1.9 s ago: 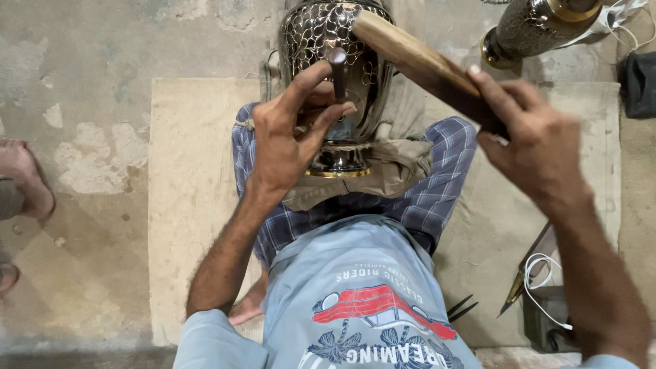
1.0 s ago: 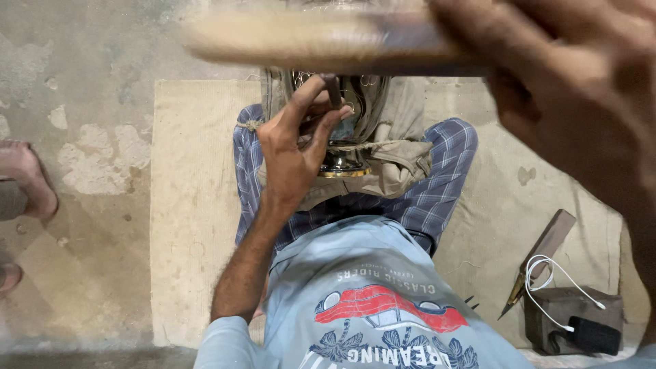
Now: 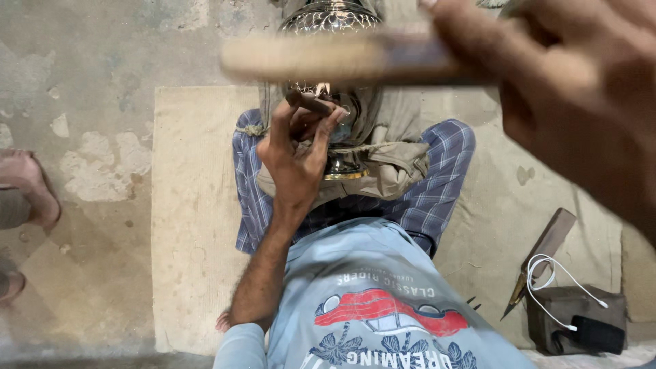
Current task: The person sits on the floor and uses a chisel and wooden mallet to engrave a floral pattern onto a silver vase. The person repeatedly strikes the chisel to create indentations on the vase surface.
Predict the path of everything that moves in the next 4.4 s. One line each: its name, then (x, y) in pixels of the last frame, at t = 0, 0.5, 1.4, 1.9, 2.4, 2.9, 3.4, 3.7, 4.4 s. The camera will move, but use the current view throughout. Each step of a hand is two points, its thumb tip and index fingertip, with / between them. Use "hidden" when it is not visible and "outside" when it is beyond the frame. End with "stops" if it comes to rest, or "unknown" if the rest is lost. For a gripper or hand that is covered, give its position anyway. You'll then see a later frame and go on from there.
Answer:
dark metal chisel: (316, 105) (313, 108) (328, 93) (351, 89) (380, 90) (400, 111) (405, 81) (411, 89) (403, 124)
flat wooden mallet stick: (390, 58) (341, 44) (385, 27) (405, 47) (509, 73) (561, 117) (468, 125) (530, 134) (480, 176)
left hand: (334, 118)/(310, 96) (333, 119)/(304, 95) (341, 116)/(321, 81) (349, 119)/(341, 78) (361, 119)/(379, 77) (345, 112)/(398, 96) (373, 104)/(415, 63) (372, 101)/(412, 75) (375, 118)/(418, 112)
right hand: (500, 82)/(449, 25) (496, 67)/(432, 14) (514, 68)/(523, 8) (505, 74)/(503, 19) (495, 102)/(508, 63) (474, 143)/(503, 117) (437, 168)/(464, 138) (425, 178)/(457, 153) (415, 178)/(435, 173)

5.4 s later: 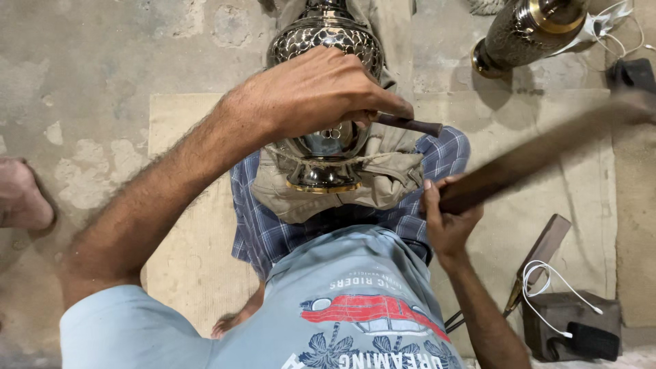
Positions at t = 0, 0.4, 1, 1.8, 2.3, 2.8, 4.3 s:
dark metal chisel: (403, 123) (402, 111) (398, 93) (366, 68) (351, 70) (332, 75) (323, 84)
flat wooden mallet stick: (538, 152) (528, 127) (463, 79) (460, 42) (426, 26) (423, 25) (365, 24)
left hand: (368, 112)/(407, 103) (370, 107)/(402, 92) (362, 110)/(401, 76) (355, 104)/(361, 55) (348, 96)/(342, 59) (337, 103)/(322, 71) (337, 108)/(310, 75)
right hand: (431, 176)/(448, 172) (445, 166)/(464, 159) (465, 149)/(489, 135) (531, 91)/(550, 29) (512, 65)/(509, 11) (492, 37)/(493, 10) (493, 53)/outside

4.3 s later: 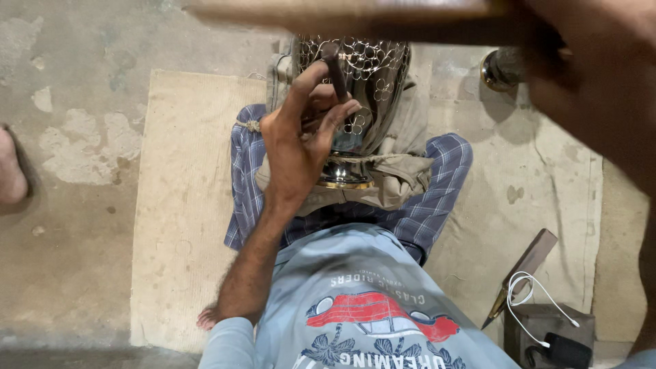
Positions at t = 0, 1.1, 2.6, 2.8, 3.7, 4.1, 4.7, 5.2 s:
dark metal chisel: (337, 77) (374, 69) (402, 90) (399, 90) (377, 78) (353, 78) (315, 93) (329, 85)
flat wooden mallet stick: (390, 21) (501, 30) (557, 73) (554, 75) (531, 54) (410, 31) (330, 26) (395, 20)
left hand: (348, 104)/(326, 66) (369, 96)/(374, 54) (373, 115)/(400, 69) (371, 116)/(398, 73) (354, 110)/(369, 70) (352, 109)/(347, 74) (340, 113)/(313, 88) (351, 104)/(322, 75)
right hand: (514, 65)/(509, 8) (513, 64)/(533, 6) (513, 117)/(542, 84) (515, 115)/(544, 80) (529, 87)/(565, 34) (525, 56)/(520, 18) (467, 48)/(450, 15) (523, 66)/(496, 3)

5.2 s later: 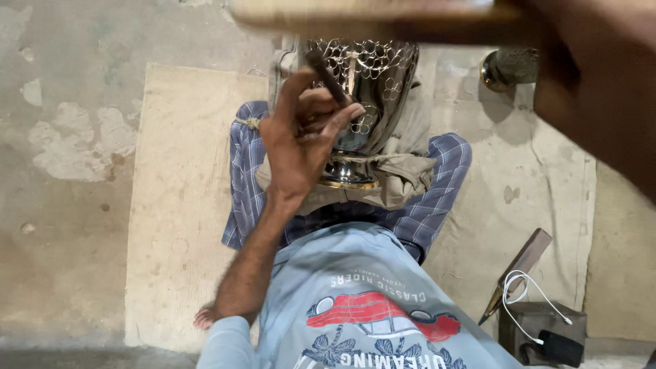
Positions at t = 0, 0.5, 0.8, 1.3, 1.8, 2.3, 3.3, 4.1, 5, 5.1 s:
dark metal chisel: (331, 83) (371, 78) (367, 84) (391, 110) (392, 116) (255, 12) (245, 2) (411, 33) (407, 42) (403, 49)
flat wooden mallet stick: (400, 18) (566, 37) (426, 46) (436, 84) (468, 119) (424, 55) (457, 61) (447, 95) (481, 52) (528, 36)
left hand: (352, 102)/(324, 73) (362, 111)/(362, 68) (358, 113)/(361, 72) (365, 129)/(395, 94) (354, 111)/(388, 106) (280, 11)/outside (282, 24)/outside (376, 69)/(417, 14) (369, 65)/(418, 23) (364, 76)/(405, 37)
right hand: (526, 68)/(502, 4) (524, 70)/outside (521, 93)/(523, 31) (511, 111)/(525, 79) (467, 152)/(486, 127) (396, 117)/(399, 59) (419, 124)/(442, 76) (458, 146)/(471, 84) (508, 110)/(546, 49) (516, 95)/(561, 32)

